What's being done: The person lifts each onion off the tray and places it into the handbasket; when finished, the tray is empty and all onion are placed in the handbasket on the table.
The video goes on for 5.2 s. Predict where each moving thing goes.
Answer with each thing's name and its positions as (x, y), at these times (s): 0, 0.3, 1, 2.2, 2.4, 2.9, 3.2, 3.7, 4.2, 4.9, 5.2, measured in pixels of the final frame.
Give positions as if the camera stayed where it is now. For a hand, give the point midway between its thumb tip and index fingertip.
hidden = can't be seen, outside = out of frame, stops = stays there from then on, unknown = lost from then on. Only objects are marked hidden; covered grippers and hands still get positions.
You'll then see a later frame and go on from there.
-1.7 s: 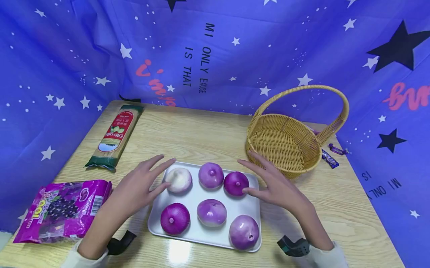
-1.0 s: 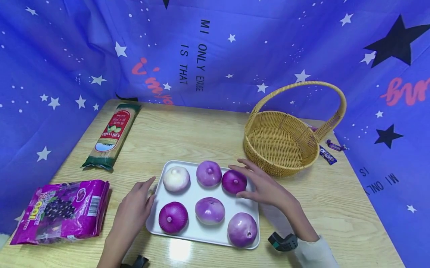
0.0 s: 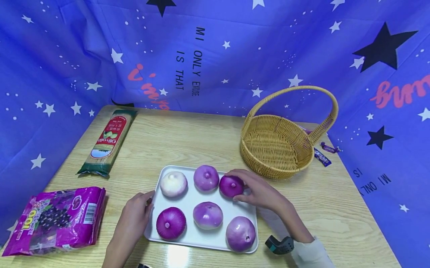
dark purple onion: (231, 185) (234, 180) (269, 131) stops
light purple onion: (206, 179) (206, 179) (206, 179) (206, 179) (206, 179) (206, 179) (206, 179) (206, 178) (205, 179) (255, 143) (277, 136)
right hand: (238, 185) (242, 179) (276, 130) (282, 127) (279, 127) (243, 145) (222, 164) (214, 174) (213, 175) (264, 143) (285, 135)

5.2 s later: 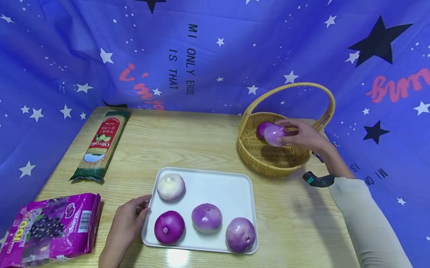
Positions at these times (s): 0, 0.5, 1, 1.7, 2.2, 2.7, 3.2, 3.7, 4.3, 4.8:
light purple onion: (274, 135) (281, 141) stops
large light purple onion: (241, 235) (241, 235) (241, 235) (241, 235) (241, 235) (241, 235) (241, 234) (249, 188) (257, 138) (251, 139)
right hand: (282, 133) (287, 138) (289, 136) (271, 156) (255, 189) (249, 219) (249, 221) (260, 179) (269, 133) (259, 133)

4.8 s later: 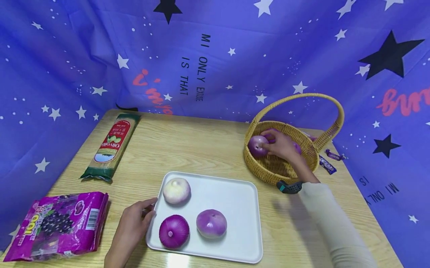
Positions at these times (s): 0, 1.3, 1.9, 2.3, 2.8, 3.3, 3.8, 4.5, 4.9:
oval light purple onion: (212, 224) (212, 224) (212, 224) (216, 213) (249, 162) (269, 154) (265, 160) (269, 163) (269, 163)
right hand: (267, 141) (242, 177) (222, 218) (226, 209) (258, 162) (276, 152) (271, 159) (270, 151) (232, 163)

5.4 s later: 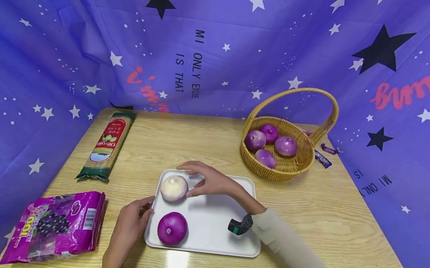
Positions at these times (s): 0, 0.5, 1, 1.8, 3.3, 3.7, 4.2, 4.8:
white onion: (174, 188) (173, 190) (186, 179) (266, 144) (288, 163) stops
right hand: (192, 180) (185, 185) (200, 175) (280, 144) (292, 154) (256, 164) (196, 212) (187, 223)

